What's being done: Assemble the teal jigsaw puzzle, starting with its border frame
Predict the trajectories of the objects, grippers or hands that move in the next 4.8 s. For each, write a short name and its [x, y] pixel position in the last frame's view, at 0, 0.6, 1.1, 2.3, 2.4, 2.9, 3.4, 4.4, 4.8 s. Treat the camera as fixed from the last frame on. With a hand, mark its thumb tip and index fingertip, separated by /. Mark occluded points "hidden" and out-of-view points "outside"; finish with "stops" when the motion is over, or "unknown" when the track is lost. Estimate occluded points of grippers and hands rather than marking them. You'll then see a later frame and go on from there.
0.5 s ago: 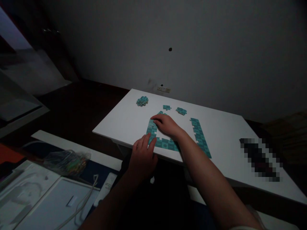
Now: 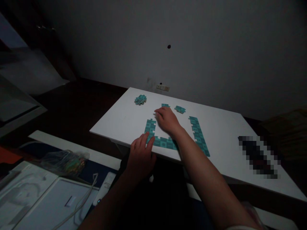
left hand: [153, 153]/[153, 138] [156, 137]/[154, 125] stops
right hand: [156, 115]/[153, 113] [163, 119]/[158, 111] [162, 116]/[160, 109] [156, 115]/[155, 110] [155, 116]/[154, 111] [158, 117]/[157, 105] [160, 114]/[157, 105] [156, 114]/[153, 111] [153, 117]/[151, 115]

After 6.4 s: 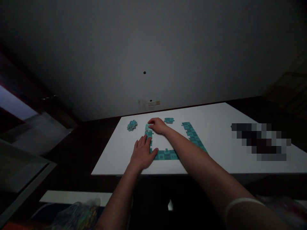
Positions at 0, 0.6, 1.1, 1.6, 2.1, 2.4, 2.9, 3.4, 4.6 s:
small stack of teal puzzle pieces: [169, 120] [169, 120] [167, 120] [166, 123] [164, 122] [163, 123] [168, 116] [167, 118] [163, 125]
left hand: [156, 148]/[151, 138] [157, 148]/[151, 138] [156, 148]/[152, 138] [157, 147]/[151, 138] [157, 127]/[157, 127] [162, 129]/[159, 123] [164, 130]/[162, 126] [161, 132]/[160, 126] [157, 131]/[157, 126]
right hand: [149, 126]/[147, 124] [149, 128]/[146, 129] [166, 123]/[166, 120] [165, 125]/[166, 121] [167, 126]/[164, 121] [165, 125]/[162, 121] [167, 119]/[168, 114] [166, 120]/[166, 115] [161, 129]/[160, 125]

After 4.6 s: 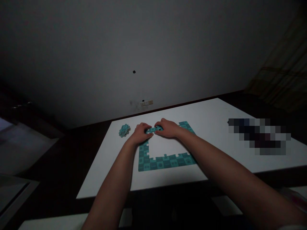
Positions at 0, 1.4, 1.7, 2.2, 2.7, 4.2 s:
small stack of teal puzzle pieces: [158, 128] [150, 124] [147, 123] [140, 123] [139, 123] [142, 124]
teal puzzle edge piece: hidden hidden [153, 121] [154, 130] [148, 131] [146, 131]
teal puzzle edge piece: hidden [161, 120] [162, 119] [159, 123] [153, 123] [158, 118]
left hand: [152, 134]/[151, 129] [156, 126]/[151, 122] [153, 123]/[147, 121] [145, 120]/[141, 121] [146, 120]/[141, 121] [148, 123]/[144, 120]
right hand: [156, 132]/[155, 127] [156, 121]/[155, 119] [157, 120]/[157, 121] [156, 127]/[154, 126] [153, 128]/[151, 126] [157, 114]/[156, 114]

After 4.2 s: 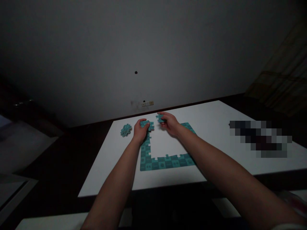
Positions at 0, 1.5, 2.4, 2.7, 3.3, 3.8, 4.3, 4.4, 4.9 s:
small stack of teal puzzle pieces: [144, 124] [141, 124] [141, 123] [141, 123] [149, 124] stops
teal puzzle edge piece: [160, 119] [152, 131] [153, 131] stops
right hand: [159, 115]/[158, 114] [155, 131]/[150, 132] [151, 133]/[151, 130] [155, 125]/[152, 125] [155, 126]/[152, 122] [158, 124]/[155, 121] [157, 122]/[155, 119] [155, 122]/[155, 120] [155, 124]/[155, 121]

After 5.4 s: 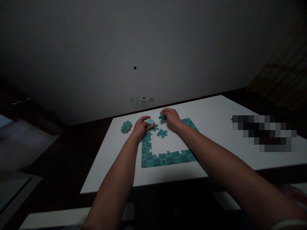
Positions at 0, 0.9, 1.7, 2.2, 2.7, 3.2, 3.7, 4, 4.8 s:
teal puzzle edge piece: [163, 118] [162, 123] [160, 116] [159, 116] [168, 121] [168, 125] [167, 125] [168, 124] [171, 123]
teal puzzle edge piece: [162, 134] [162, 134] [162, 134] [160, 133] [154, 124] [157, 124] [157, 124] [156, 123] [178, 118]
left hand: [151, 123]/[149, 118] [152, 125]/[151, 121] [163, 143]/[162, 132] [162, 137]/[162, 133] [158, 129]/[155, 124] stops
right hand: [163, 115]/[159, 115] [160, 123]/[160, 123] [161, 115]/[161, 109] [163, 115]/[161, 110] [169, 120]/[169, 118] [171, 124]/[171, 123] [172, 125]/[172, 123] [158, 124]/[156, 121] [178, 121]/[175, 119]

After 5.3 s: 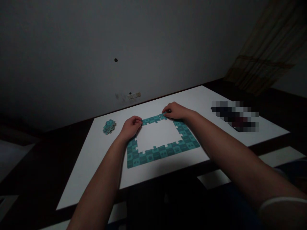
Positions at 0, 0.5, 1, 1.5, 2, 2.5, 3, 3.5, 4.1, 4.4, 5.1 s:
large stack of teal puzzle pieces: [109, 127] [109, 127] [109, 127] [109, 127] [109, 127] [109, 127] [116, 125] [121, 123] [147, 118] stops
teal puzzle edge piece: [163, 116] [166, 116] [169, 114] [170, 114] [168, 114] [160, 117] [160, 117] [160, 117] hidden hidden hidden
left hand: [143, 124]/[142, 121] [142, 124]/[143, 122] [165, 126]/[163, 117] [171, 126]/[168, 115] [171, 128]/[170, 116] [120, 124]/[112, 116] [119, 126]/[119, 119] [123, 125]/[123, 115] [150, 122]/[149, 107] [149, 119]/[140, 106] [151, 120]/[145, 113]
right hand: [165, 115]/[162, 114] [171, 112]/[168, 110] [173, 116]/[168, 113] [174, 116]/[169, 113] [172, 116]/[169, 112] [163, 116]/[161, 111] [163, 117]/[161, 112] [163, 116]/[161, 113] [144, 121]/[142, 116] [145, 119]/[142, 113] [146, 118]/[148, 114]

